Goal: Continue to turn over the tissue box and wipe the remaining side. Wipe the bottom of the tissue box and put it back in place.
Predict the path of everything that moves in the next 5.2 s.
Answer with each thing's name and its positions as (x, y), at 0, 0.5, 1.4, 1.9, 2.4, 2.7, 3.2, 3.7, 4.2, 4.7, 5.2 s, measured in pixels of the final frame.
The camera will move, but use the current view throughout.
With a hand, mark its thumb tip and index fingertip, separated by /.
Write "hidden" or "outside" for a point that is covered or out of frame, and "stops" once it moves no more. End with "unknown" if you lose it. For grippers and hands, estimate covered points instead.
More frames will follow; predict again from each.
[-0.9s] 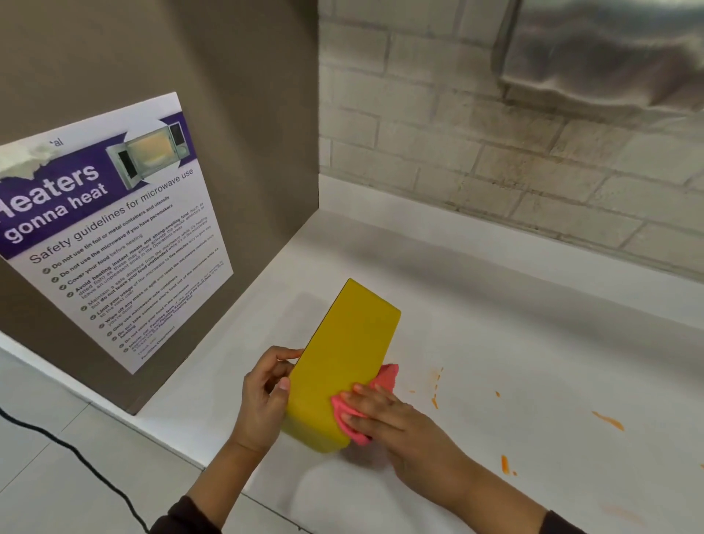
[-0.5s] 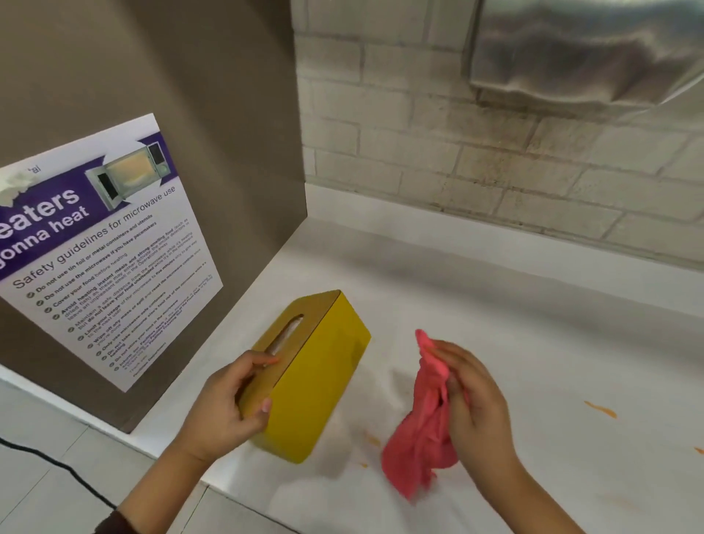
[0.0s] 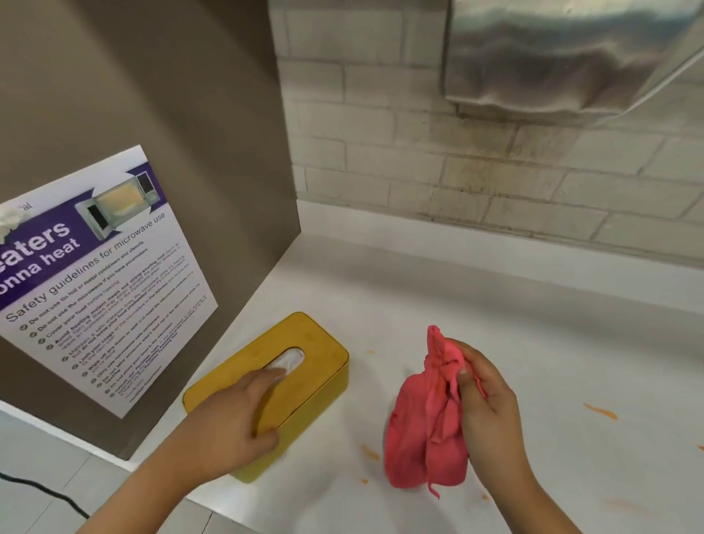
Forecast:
yellow tissue box: (275, 388) (279, 382) (320, 381) (290, 371) (296, 376) (296, 376) (296, 376) (296, 376) (296, 376) (296, 376) (311, 361)
pink cleaning cloth: (427, 418) (434, 419) (443, 396) (483, 444) (550, 495) outside outside outside stops
left hand: (280, 428)/(291, 362) (342, 391)/(307, 317) (298, 386)/(300, 350) (357, 427)/(348, 381) (418, 388)/(419, 385) (568, 427)/(586, 434) (701, 504)/outside (565, 451)/(592, 458) (310, 374)/(325, 374) (242, 367)/(219, 343) (254, 337)/(247, 337)
right hand: (456, 365)/(438, 342) (463, 370)/(447, 348) (463, 337)/(445, 321) (507, 385)/(489, 368) (613, 448)/(596, 422) outside outside outside/(667, 523) (429, 422)/(416, 406) (367, 375)/(383, 354) (354, 346)/(375, 339)

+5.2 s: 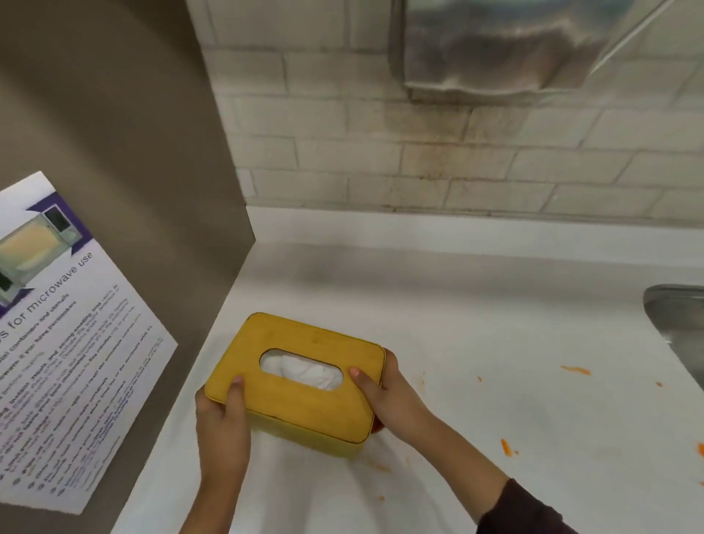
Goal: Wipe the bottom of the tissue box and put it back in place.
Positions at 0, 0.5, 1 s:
yellow tissue box: (299, 381) (448, 329) (596, 312)
left hand: (234, 373)/(224, 373) (413, 282)/(387, 277) (580, 260)/(547, 254)
right hand: (350, 362)/(367, 347) (506, 343)/(527, 321) (666, 339)/(690, 322)

